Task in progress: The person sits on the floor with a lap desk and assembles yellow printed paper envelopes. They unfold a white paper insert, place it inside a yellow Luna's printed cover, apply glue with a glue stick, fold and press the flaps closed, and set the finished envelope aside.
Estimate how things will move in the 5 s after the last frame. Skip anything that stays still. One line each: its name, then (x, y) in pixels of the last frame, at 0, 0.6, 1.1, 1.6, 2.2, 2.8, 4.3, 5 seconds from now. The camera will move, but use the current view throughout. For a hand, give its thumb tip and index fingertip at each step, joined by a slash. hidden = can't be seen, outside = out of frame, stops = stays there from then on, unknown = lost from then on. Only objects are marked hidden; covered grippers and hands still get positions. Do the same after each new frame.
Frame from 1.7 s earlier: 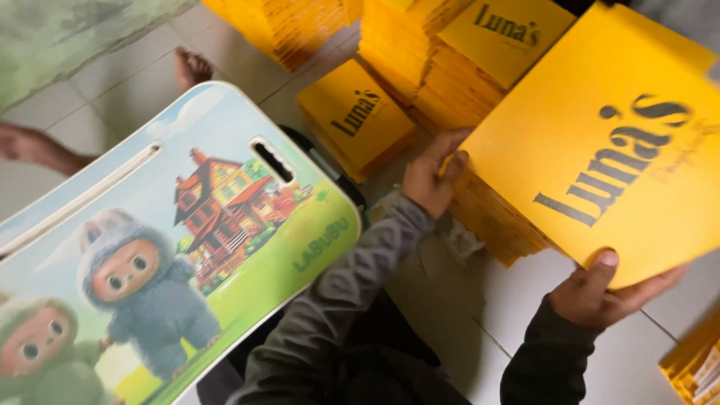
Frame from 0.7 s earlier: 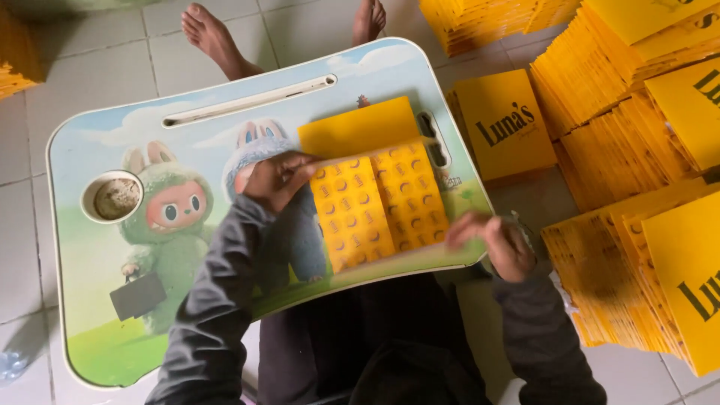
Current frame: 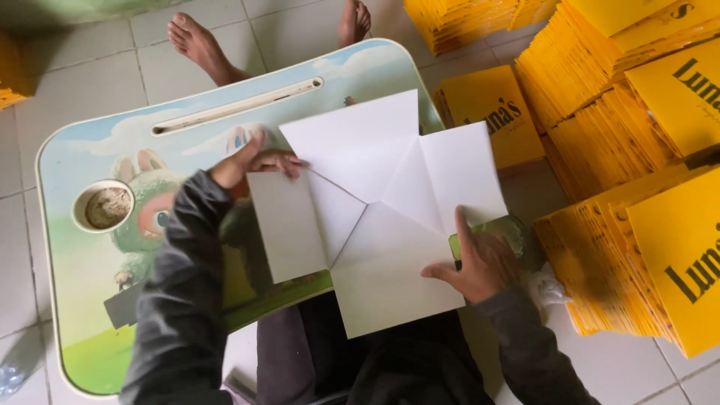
yellow Luna's paper bag: (374, 205) (389, 204) (397, 210) (418, 215) (414, 220) (394, 221) (398, 218) (391, 216)
grey cardboard insert: hidden hidden (545, 317) (415, 233) (414, 220) (394, 221) stops
left hand: (261, 139)/(294, 171) (332, 198)/(331, 172) (337, 198)/(337, 176) (332, 203)/(340, 189) (393, 255)/(383, 212) (370, 255)/(362, 212) (378, 254)/(367, 210) (390, 242)/(398, 215)
right hand: (423, 273)/(465, 205) (514, 310)/(542, 296) (595, 346)/(598, 340) (486, 211)/(458, 190) (446, 196)/(442, 166) (427, 222)/(431, 178) (451, 227)/(441, 179) (445, 228)/(433, 181)

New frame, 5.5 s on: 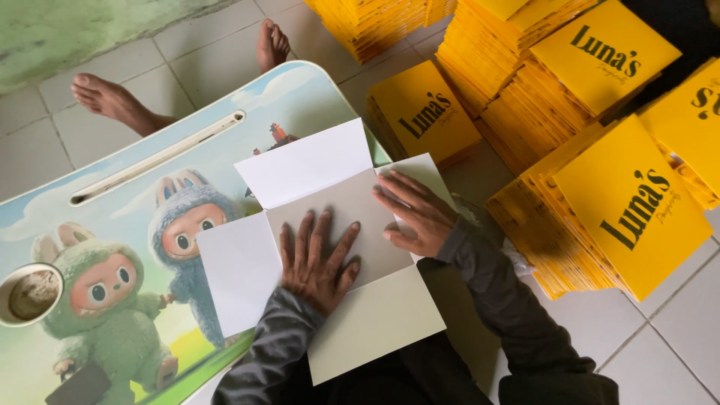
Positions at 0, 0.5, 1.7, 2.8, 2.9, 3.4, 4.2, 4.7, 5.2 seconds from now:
thin glue applicator stick: hidden hidden hidden (470, 191) (446, 192) (439, 194) (405, 166) (419, 160) (393, 164)
left hand: (358, 261)/(359, 224) (363, 260)/(359, 218) (367, 258)/(367, 218) (378, 254)/(388, 221) (378, 254)/(388, 221) (379, 256)/(388, 223) (376, 260)/(391, 217) stops
right hand: (389, 233)/(373, 196) (516, 229)/(520, 220) (465, 224)/(465, 214) (490, 201)/(491, 192) (461, 200)/(461, 189) (452, 202)/(453, 195) (421, 167)/(418, 159) (436, 161)/(433, 154) (410, 166)/(405, 161)

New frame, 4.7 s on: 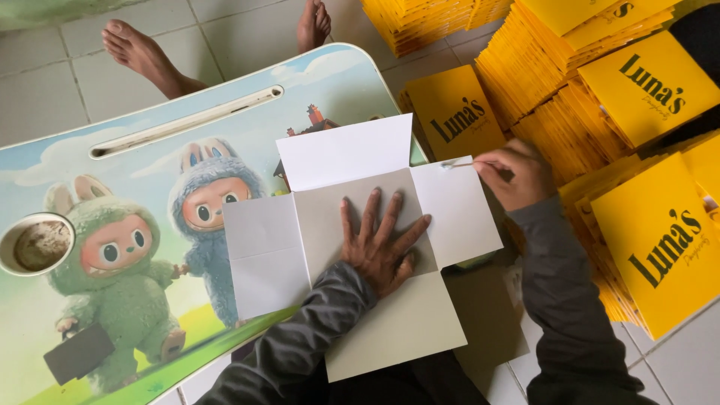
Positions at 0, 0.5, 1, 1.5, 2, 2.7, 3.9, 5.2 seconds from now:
thin glue applicator stick: (464, 164) (437, 164) (444, 163) (481, 164) (491, 191) (499, 227) (486, 217) (508, 254)
right hand: (481, 168)/(479, 160) (454, 168)/(451, 163) (462, 169)/(458, 163) (498, 167)/(495, 161) (508, 195)/(505, 190) (516, 230)/(511, 227) (477, 239)/(479, 226) (526, 261)/(520, 256)

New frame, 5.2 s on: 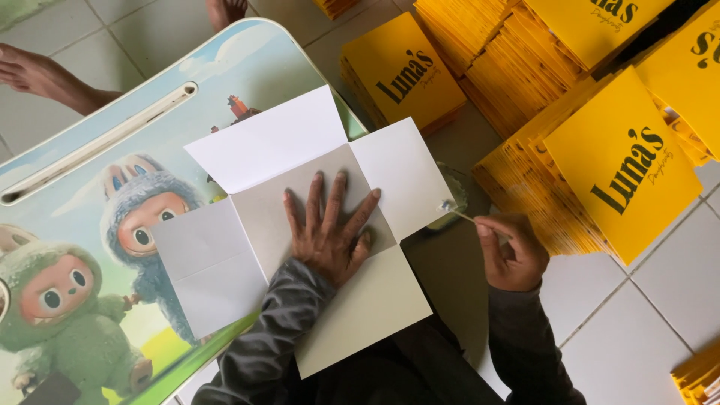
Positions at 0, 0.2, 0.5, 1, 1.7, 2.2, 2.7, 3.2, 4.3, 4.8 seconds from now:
grey cardboard insert: (317, 220) (316, 219) (315, 219) (314, 219) (316, 219) (321, 223) (303, 226) (300, 223) (308, 225) (296, 223)
thin glue applicator stick: (464, 216) (454, 222) (444, 228) (436, 227) (495, 188) (403, 137) (359, 175) (449, 196) (410, 175) (238, 201)
left hand: (363, 234)/(379, 190) (362, 233)/(379, 190) (362, 233)/(378, 189) (362, 233)/(377, 189) (363, 232)/(375, 187) (334, 229)/(310, 179) (333, 209)/(334, 186) (355, 229)/(332, 182) (350, 252)/(334, 205) (347, 258)/(331, 223)
right hand: (482, 220)/(475, 216) (471, 229)/(466, 226) (464, 234)/(455, 232) (456, 238)/(446, 233) (517, 205)/(512, 202) (444, 156)/(428, 131) (398, 173)/(379, 160) (455, 196)/(456, 192) (448, 168)/(440, 162) (245, 185)/(243, 180)

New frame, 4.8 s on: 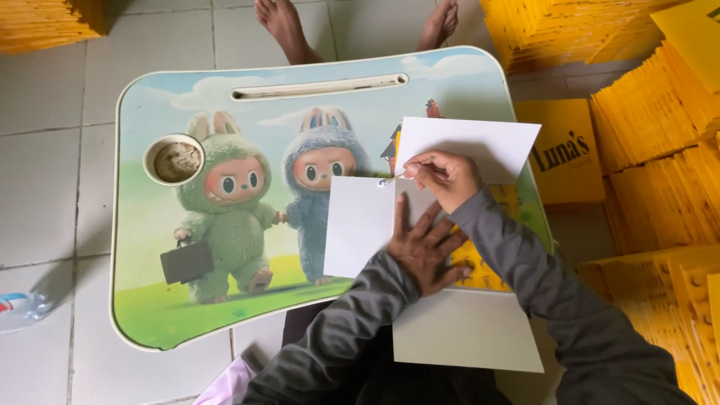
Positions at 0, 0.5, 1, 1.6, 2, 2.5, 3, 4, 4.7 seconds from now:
grey cardboard insert: (433, 219) (427, 219) (432, 212) (438, 204) (442, 200) (443, 203) hidden hidden (438, 211)
thin glue applicator stick: (397, 178) (402, 177) (353, 175) (348, 179) (348, 229) (339, 238) (376, 184) (384, 206) (372, 263)
left hand: (471, 271)/(464, 234) (464, 269)/(463, 233) (467, 270)/(469, 229) (467, 267)/(466, 230) (458, 282)/(457, 258) (475, 248)/(485, 228) (465, 273)/(470, 229) (479, 261)/(468, 240) (439, 229)/(434, 206)
right hand: (413, 167)/(410, 162) (411, 173)/(407, 168) (360, 169)/(355, 167) (358, 180)/(350, 175) (355, 221)/(347, 221) (345, 235)/(336, 236) (394, 190)/(380, 185) (407, 199)/(397, 194) (370, 253)/(368, 267)

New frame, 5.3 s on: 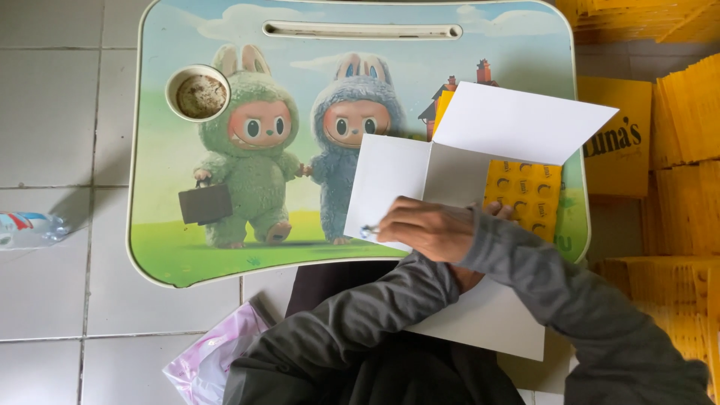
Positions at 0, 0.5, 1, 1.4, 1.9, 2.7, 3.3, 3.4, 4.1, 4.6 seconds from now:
yellow Luna's paper bag: (489, 209) (493, 212) (489, 214) (499, 216) (495, 215) (500, 205) (499, 220) (497, 221) (488, 228) (485, 231)
thin glue applicator stick: (378, 231) (361, 230) (444, 212) (501, 186) (522, 187) (661, 220) (569, 259) (569, 262) (632, 239) (590, 144)
left hand: (508, 249)/(521, 221) (508, 254)/(521, 225) (567, 228)/(584, 205) (491, 233)/(496, 224) (439, 180)/(448, 164) (506, 213)/(524, 173) (509, 232)/(515, 191) (510, 232)/(511, 190) (504, 235)/(514, 189) (501, 235)/(512, 191)
right hand: (391, 236)/(381, 240) (370, 239)/(366, 242) (496, 205)/(488, 199) (545, 184)/(534, 181) (570, 182)/(548, 183) (704, 232)/(681, 215) (570, 263)/(574, 259) (573, 264)/(576, 261) (657, 254)/(657, 249) (608, 148)/(611, 142)

